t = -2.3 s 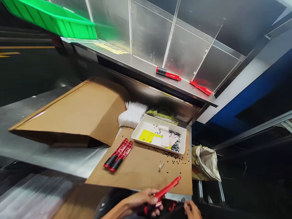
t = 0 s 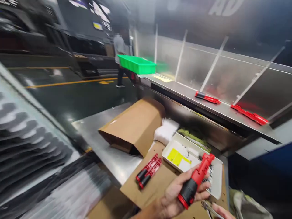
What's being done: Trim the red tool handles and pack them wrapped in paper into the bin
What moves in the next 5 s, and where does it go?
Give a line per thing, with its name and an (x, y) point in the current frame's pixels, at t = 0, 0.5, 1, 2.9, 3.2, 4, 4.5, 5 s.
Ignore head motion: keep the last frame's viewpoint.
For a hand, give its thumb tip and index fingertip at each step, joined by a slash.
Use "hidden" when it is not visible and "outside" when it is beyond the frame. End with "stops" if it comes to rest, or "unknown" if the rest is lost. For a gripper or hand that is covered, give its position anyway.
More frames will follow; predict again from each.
red tool handle with black grip: (196, 181) (204, 196) (202, 198) (208, 203) (208, 205) stops
left hand: (194, 169)/(204, 170) (202, 183)/(210, 183) (202, 185)/(209, 182) (211, 194)/(216, 186) (209, 196)/(216, 188) (211, 195)/(218, 188) (214, 197)/(218, 188) (214, 199)/(218, 188)

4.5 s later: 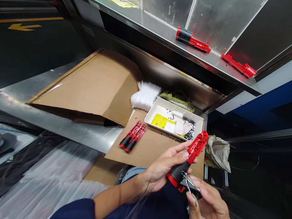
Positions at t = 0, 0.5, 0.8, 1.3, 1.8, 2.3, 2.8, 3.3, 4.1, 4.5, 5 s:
small metal clippers: (189, 182) (194, 187) (191, 182) (191, 182) (192, 183) (191, 185) (193, 185) (191, 185) (191, 185) (196, 188) (191, 182)
left hand: (193, 155)/(197, 143) (193, 156)/(196, 143) (192, 154)/(196, 142) (193, 155)/(197, 143) (195, 156)/(197, 143) (197, 159)/(197, 145) (198, 159)/(197, 145) (197, 162)/(196, 145) (196, 159)/(197, 144) (194, 157)/(196, 145) (193, 155)/(196, 144)
right hand: (191, 192)/(200, 192) (196, 197)/(202, 199) (192, 192)/(200, 194) (195, 191)/(201, 195) (192, 193)/(201, 194) (190, 195)/(198, 195) (195, 198)/(204, 199) (191, 194)/(199, 195) (194, 193)/(201, 195) (197, 197)/(202, 199) (192, 191)/(200, 192)

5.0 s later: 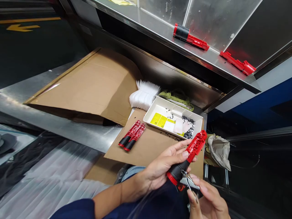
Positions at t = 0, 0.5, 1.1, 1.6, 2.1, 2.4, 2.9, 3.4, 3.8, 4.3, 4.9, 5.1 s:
red tool handle with black grip: (187, 158) (186, 156) (184, 151) (173, 135) (162, 137) (162, 145) (165, 147) (170, 169) (169, 136) (169, 135) (166, 143) (167, 142)
small metal clippers: (189, 181) (193, 176) (198, 171) hidden hidden hidden hidden hidden hidden hidden hidden hidden
left hand: (191, 154)/(194, 142) (191, 153)/(194, 142) (184, 145)/(188, 137) (169, 130)/(183, 132) (178, 149)/(177, 137) (181, 159)/(180, 148) (187, 160)/(183, 152) (187, 169)/(188, 161) (177, 143)/(179, 134) (175, 139)/(177, 132) (181, 156)/(184, 143) (181, 157)/(184, 144)

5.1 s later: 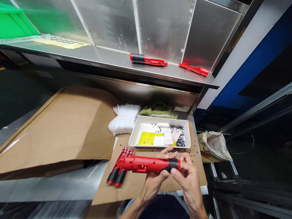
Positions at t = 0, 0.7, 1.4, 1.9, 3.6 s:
red tool handle with black grip: (149, 164) (153, 157) (151, 151) (148, 159) (166, 159)
white sponge pad: (168, 137) (168, 137) (168, 137) (168, 137) (166, 155)
left hand: (165, 174)/(167, 159) (157, 161)/(162, 151) (158, 158)/(157, 146) (150, 165)/(151, 156) (158, 152)/(171, 155)
right hand: (171, 169)/(170, 172) (182, 171)/(181, 173) (196, 156)/(194, 153) (168, 137)/(174, 131) (174, 157)/(169, 145)

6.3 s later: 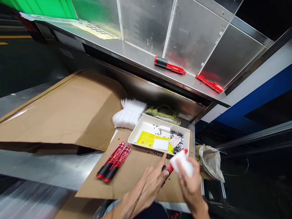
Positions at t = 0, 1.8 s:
white sponge pad: (181, 164) (185, 157)

